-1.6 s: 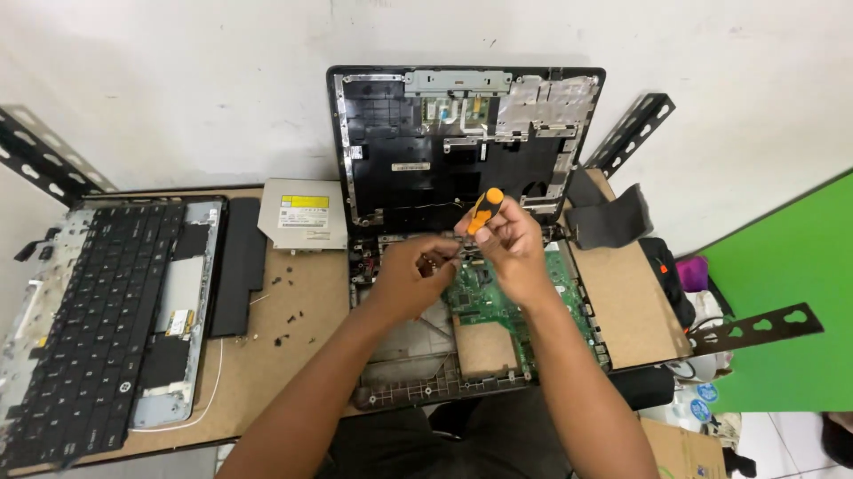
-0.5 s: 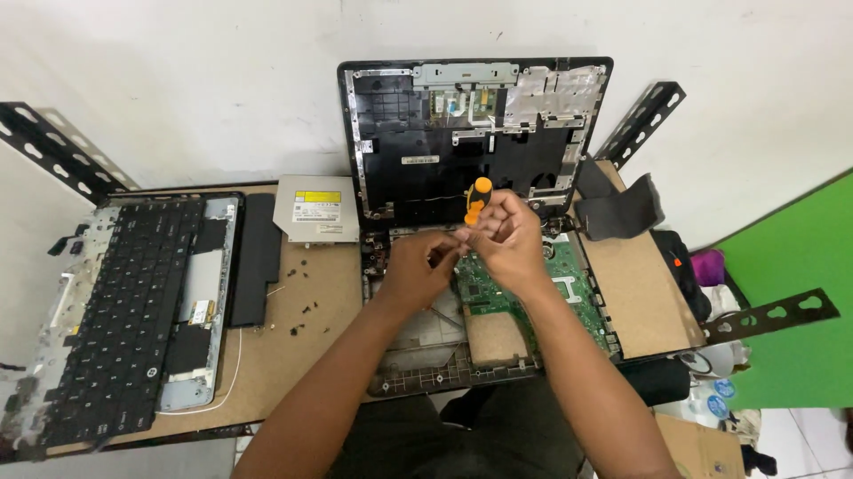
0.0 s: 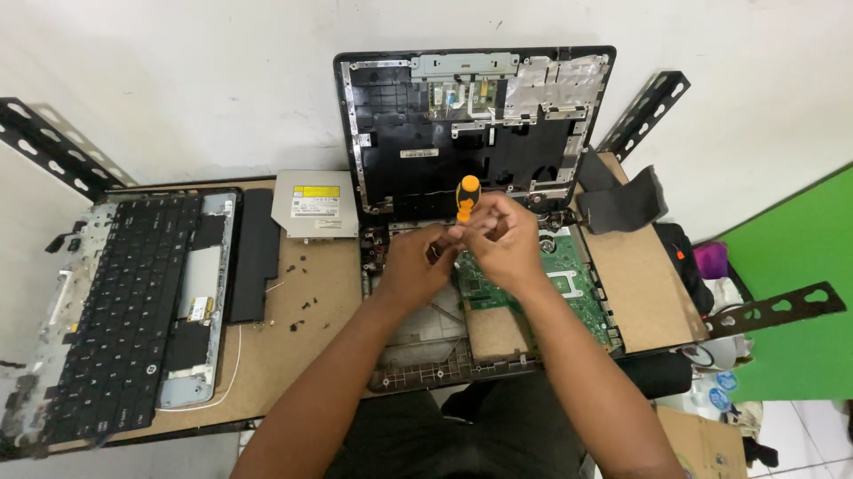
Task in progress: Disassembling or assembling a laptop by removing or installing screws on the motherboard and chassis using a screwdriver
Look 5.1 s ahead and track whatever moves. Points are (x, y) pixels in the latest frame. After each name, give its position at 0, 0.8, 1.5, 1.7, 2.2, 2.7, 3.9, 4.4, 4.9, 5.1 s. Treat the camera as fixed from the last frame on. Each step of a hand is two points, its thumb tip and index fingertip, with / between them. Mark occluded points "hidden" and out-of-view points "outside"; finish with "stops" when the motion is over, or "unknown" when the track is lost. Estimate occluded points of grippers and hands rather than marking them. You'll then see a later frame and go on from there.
right hand: (460, 227)/(472, 208) (457, 230)/(465, 208) (458, 224)/(463, 217) (460, 222)/(455, 211) (460, 222)/(446, 205) (463, 228)/(473, 201) (465, 225)/(456, 202) (461, 232)/(469, 204) (461, 228)/(452, 207) (467, 223)/(453, 194)

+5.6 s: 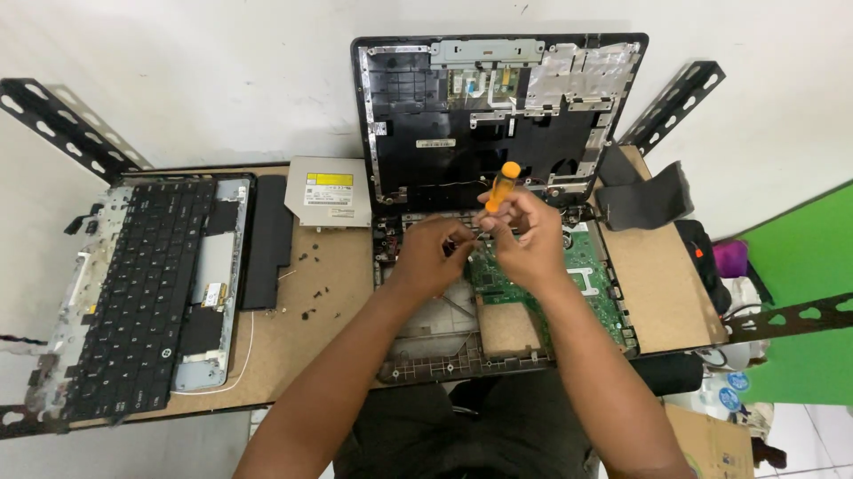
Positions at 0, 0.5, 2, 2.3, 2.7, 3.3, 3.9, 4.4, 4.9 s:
orange and black screwdriver: (500, 194) (495, 203) (477, 203) (491, 201) (495, 204) (490, 199) (473, 211) (479, 213) (490, 208)
left hand: (475, 242)/(476, 240) (475, 246)/(476, 247) (465, 255)/(462, 244) (465, 256)/(462, 245) (468, 255)/(465, 236) (465, 256)/(456, 251) (465, 254)/(454, 251) (471, 256)/(459, 248) (469, 257)/(459, 247)
right hand: (483, 216)/(486, 203) (480, 219)/(468, 208) (476, 221)/(481, 215) (483, 216)/(490, 213) (488, 212)/(475, 195) (489, 214)/(474, 178) (471, 225)/(476, 207) (475, 222)/(473, 217) (484, 217)/(470, 229)

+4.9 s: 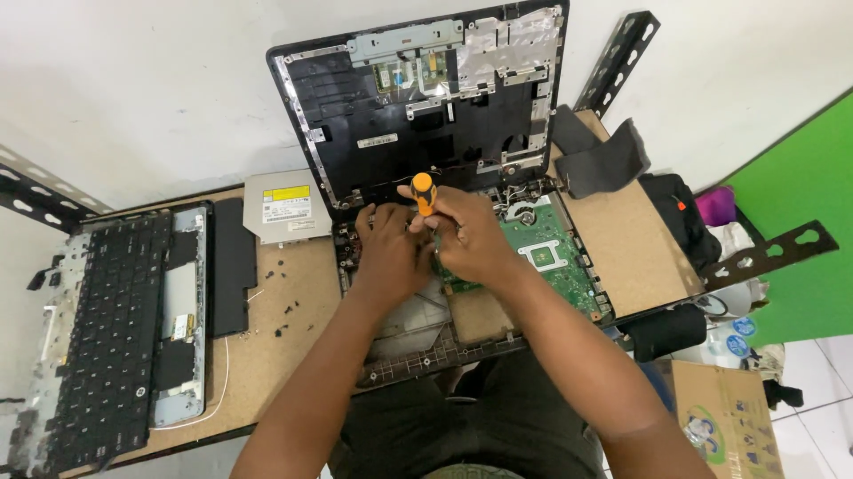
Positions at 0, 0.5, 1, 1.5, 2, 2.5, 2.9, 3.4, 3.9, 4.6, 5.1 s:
orange and black screwdriver: (424, 198) (427, 195) (416, 204) (422, 201) (422, 197) (426, 192) (432, 182) (443, 178) (457, 168) stops
right hand: (421, 208)/(408, 222) (427, 209)/(420, 207) (409, 222)/(410, 202) (415, 215)/(419, 210) (415, 206)/(405, 219) (425, 208)/(409, 186) (428, 204)/(415, 189) (434, 200)/(423, 185) (449, 191)/(440, 173) stops

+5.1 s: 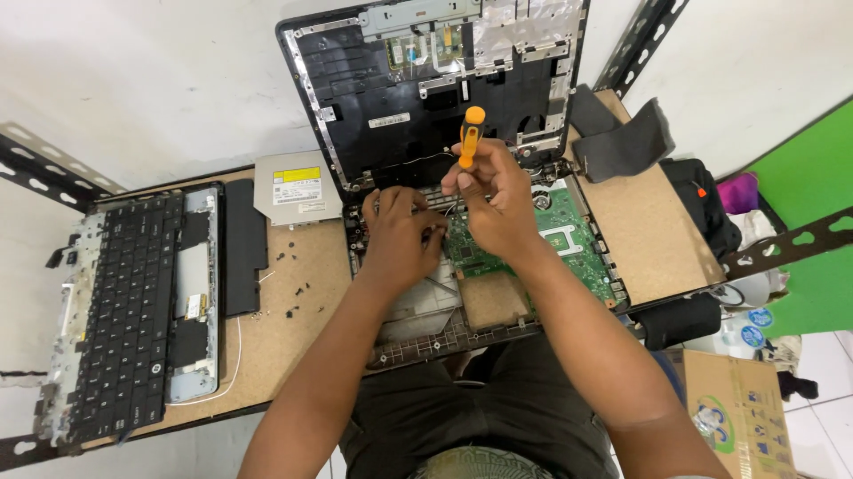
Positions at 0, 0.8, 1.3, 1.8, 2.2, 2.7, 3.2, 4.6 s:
orange and black screwdriver: (469, 145) (471, 144) (473, 142) (475, 140) (476, 139) (476, 138) (476, 138) (494, 126)
tiny screw: hidden (428, 208) (316, 308) (322, 317) (319, 316) (323, 319) (324, 318) hidden
left hand: (440, 229)/(439, 230) (425, 204)/(427, 206) (310, 315)/(322, 308) (319, 325)/(320, 317) (314, 329)/(312, 320) (319, 324)/(319, 321) (320, 323)/(321, 324) (397, 214)/(401, 212)
right hand: (466, 170)/(456, 152) (461, 171)/(458, 149) (461, 170)/(459, 150) (462, 168)/(462, 148) (462, 167)/(462, 149) (463, 168)/(463, 148) (463, 166)/(463, 147) (481, 159)/(474, 131)

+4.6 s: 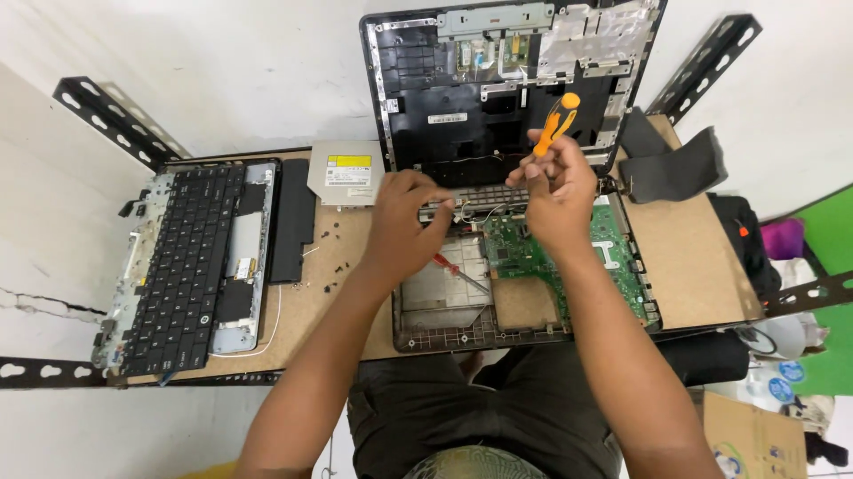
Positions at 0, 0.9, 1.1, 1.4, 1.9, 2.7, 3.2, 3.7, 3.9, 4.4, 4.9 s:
orange and black screwdriver: (552, 132) (532, 139) (532, 139) (537, 137) (542, 133) (483, 206) (491, 246) (522, 233) (522, 232) (512, 213) (521, 221)
left hand: (447, 204)/(451, 202) (481, 222)/(485, 217) (479, 218)/(482, 214) (475, 217)/(481, 214) (474, 220)/(476, 214) (459, 219)/(461, 214) (468, 232)/(470, 216) (451, 234)/(466, 218) (455, 236)/(465, 220) (461, 216)/(461, 215) (454, 219)/(449, 223)
right hand: (534, 162)/(532, 135) (522, 169)/(514, 147) (522, 169)/(514, 147) (527, 167)/(519, 143) (526, 164)/(522, 138) (506, 257)/(488, 199) (511, 280)/(492, 228) (514, 277)/(534, 206) (513, 255)/(530, 216) (517, 230)/(517, 221) (522, 229)/(525, 226)

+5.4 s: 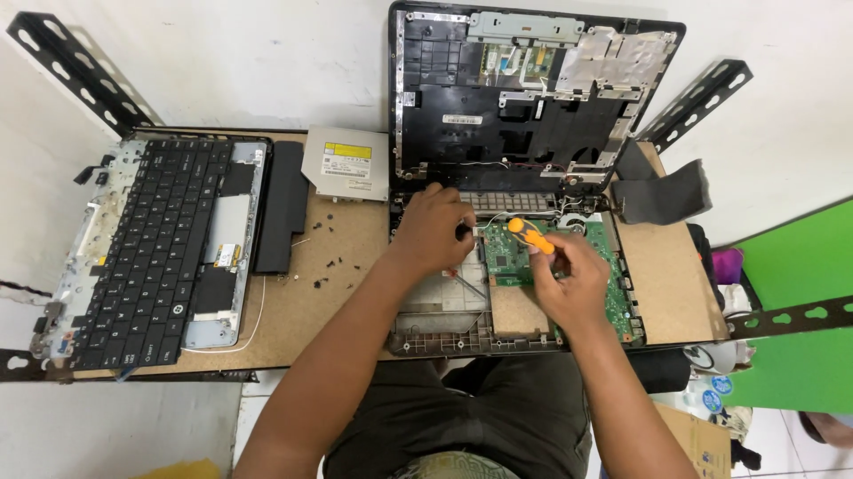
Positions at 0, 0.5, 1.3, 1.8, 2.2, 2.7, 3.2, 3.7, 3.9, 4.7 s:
orange and black screwdriver: (534, 238) (595, 286) (557, 307) (544, 316) (539, 319) (538, 324) (546, 324) stops
left hand: (468, 237)/(467, 231) (463, 239)/(469, 238) (472, 237)/(471, 238) (475, 238)/(472, 240) (472, 240)/(469, 243) (473, 243)/(464, 244) (475, 240)/(472, 242) (481, 239)/(479, 233) stops
right hand: (535, 243)/(538, 240) (565, 259)/(568, 251) (524, 282)/(520, 286) (512, 288)/(515, 294) (512, 289)/(516, 297) (514, 300)/(525, 306) (524, 297)/(531, 304) stops

